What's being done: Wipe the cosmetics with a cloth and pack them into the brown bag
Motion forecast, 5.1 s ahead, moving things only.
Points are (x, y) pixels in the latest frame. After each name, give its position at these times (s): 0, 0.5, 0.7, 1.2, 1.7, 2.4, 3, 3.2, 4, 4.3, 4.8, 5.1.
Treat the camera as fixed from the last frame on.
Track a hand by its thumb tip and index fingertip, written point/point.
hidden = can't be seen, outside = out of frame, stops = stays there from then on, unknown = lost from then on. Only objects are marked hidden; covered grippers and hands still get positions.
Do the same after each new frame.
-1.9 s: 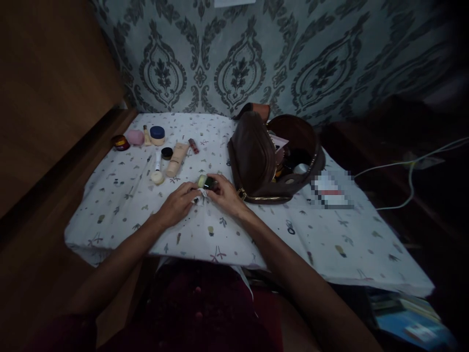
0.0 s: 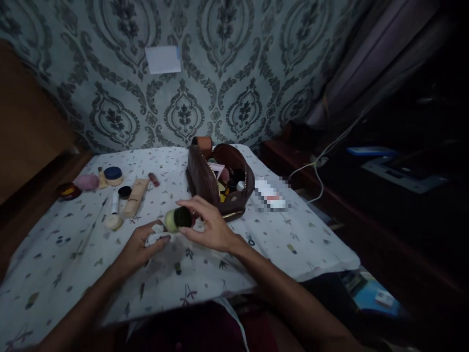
green jar with dark lid: (177, 219) (236, 197) (241, 200) (240, 202) (249, 191) (233, 190) (223, 195) (221, 198) (219, 200) (220, 199) (226, 197) (225, 191)
white cloth: (156, 235) (218, 218) (220, 217) (224, 215) (222, 214) (219, 212) (219, 212) (218, 213) (220, 212) (220, 211) (221, 204) (222, 202)
left hand: (170, 236)/(170, 236) (221, 216)/(231, 200) (220, 215)/(229, 202) (211, 209)/(227, 201) (204, 212)/(234, 203) (208, 215)/(234, 206) (206, 215)/(234, 205) (202, 216)/(233, 206) (203, 212)/(235, 204) (202, 210)/(236, 201) (205, 201)/(232, 185) (209, 200)/(224, 188)
right hand: (179, 229)/(175, 206) (245, 199)/(241, 182) (250, 202)/(245, 186) (254, 202)/(245, 184) (262, 188)/(254, 176) (240, 187)/(233, 179) (228, 194)/(227, 191) (227, 197)/(226, 195) (228, 199)/(217, 190) (229, 198)/(220, 191) (235, 193)/(228, 196) (235, 210)/(231, 205)

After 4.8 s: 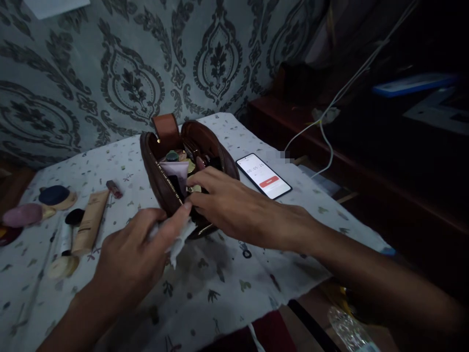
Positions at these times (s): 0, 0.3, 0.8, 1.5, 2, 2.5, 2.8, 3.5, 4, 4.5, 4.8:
white cloth: (177, 242) (184, 229) (168, 246) (127, 245) (106, 244) (85, 245) (86, 250) (79, 267) (81, 269) (75, 265) (73, 265)
pink lip gloss: (114, 189) (114, 189) (114, 189) (114, 189) (111, 191) (115, 202) (106, 230) (106, 252) (106, 245) (107, 239) (105, 236)
left hand: (155, 236)/(189, 205) (163, 230)/(186, 203) (147, 252)/(162, 216) (121, 248)/(124, 247) (105, 247)/(112, 251) (87, 244)/(93, 243) (87, 244)/(78, 229) (56, 245)/(78, 251) (69, 249)/(87, 235) (58, 251)/(80, 241) (60, 250)/(79, 242)
right hand: (202, 210)/(193, 216) (207, 239)/(200, 230) (196, 228)/(190, 227) (95, 255)/(93, 258) (104, 204)/(103, 198) (109, 215)/(111, 205) (97, 249)/(100, 239) (93, 270)/(86, 264) (79, 271)/(88, 261) (81, 261)/(91, 249) (85, 252)/(89, 244)

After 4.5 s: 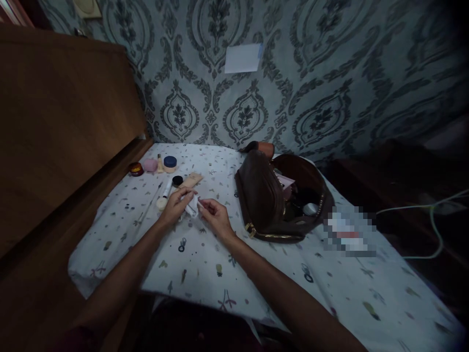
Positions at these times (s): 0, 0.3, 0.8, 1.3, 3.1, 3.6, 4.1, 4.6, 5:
white cloth: (192, 206) (191, 206) (190, 196) (194, 207) hidden hidden hidden (197, 211) (212, 222)
white tube with black cap: (168, 187) (168, 187) (168, 187) (168, 187) (168, 187) (167, 189) (161, 188) (196, 191) (207, 202)
right hand: (197, 206)/(198, 203) (203, 202)/(201, 200) (205, 199)/(202, 202) (209, 204)/(208, 205) (204, 205)/(205, 203) (206, 203)/(206, 203) (208, 204)/(208, 203) (203, 207)/(200, 196) (215, 219)/(211, 203)

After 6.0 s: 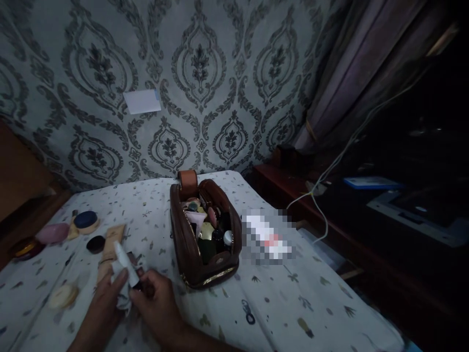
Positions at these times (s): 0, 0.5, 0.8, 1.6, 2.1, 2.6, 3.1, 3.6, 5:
white cloth: (122, 293) (117, 297) (90, 306) (98, 312) (92, 312) (30, 330) (109, 305) (86, 320) (108, 323)
white tube with black cap: (128, 267) (121, 275) (102, 290) (99, 285) (97, 293) (98, 313) (113, 323) (107, 324) (113, 326)
left hand: (133, 278)/(126, 270) (118, 264)/(121, 260) (90, 264)/(97, 266) (100, 275)/(112, 269) (91, 267)/(104, 270) (20, 321)/(23, 336) (111, 325)/(118, 321) (80, 314)/(86, 313) (99, 340)/(106, 317)
right hand: (130, 296)/(134, 292) (136, 291)/(135, 295) (110, 311)/(119, 318) (114, 298)/(117, 318) (104, 316)/(117, 309) (118, 322)/(119, 321) (128, 322)/(125, 324) (121, 329)/(120, 326) (118, 331)/(116, 327)

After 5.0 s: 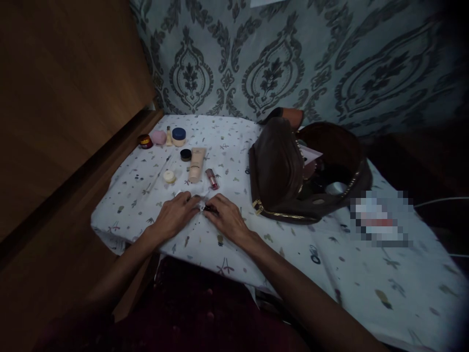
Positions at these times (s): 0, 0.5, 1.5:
white cloth: (200, 203) (190, 194) (214, 213)
white tube with black cap: (204, 206) (200, 200) (225, 196)
left hand: (196, 209)/(199, 200) (186, 200)/(188, 196) (220, 206)/(222, 202)
right hand: (206, 211)/(205, 208) (208, 203)/(208, 201) (237, 185)/(232, 179)

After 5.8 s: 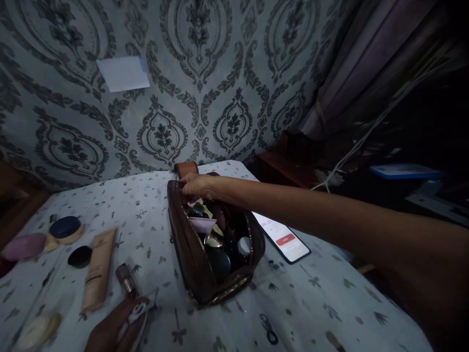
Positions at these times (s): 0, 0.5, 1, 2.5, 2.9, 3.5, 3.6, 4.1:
white cloth: hidden (137, 316) (136, 317) hidden hidden (38, 323) (31, 335) outside
small beige concealer tube: (51, 238) (51, 238) (51, 238) hidden hidden outside outside outside
right hand: (181, 201)/(177, 198) (188, 205)/(179, 203) (187, 202)/(180, 202) (104, 341)/outside (107, 339)/outside outside outside outside

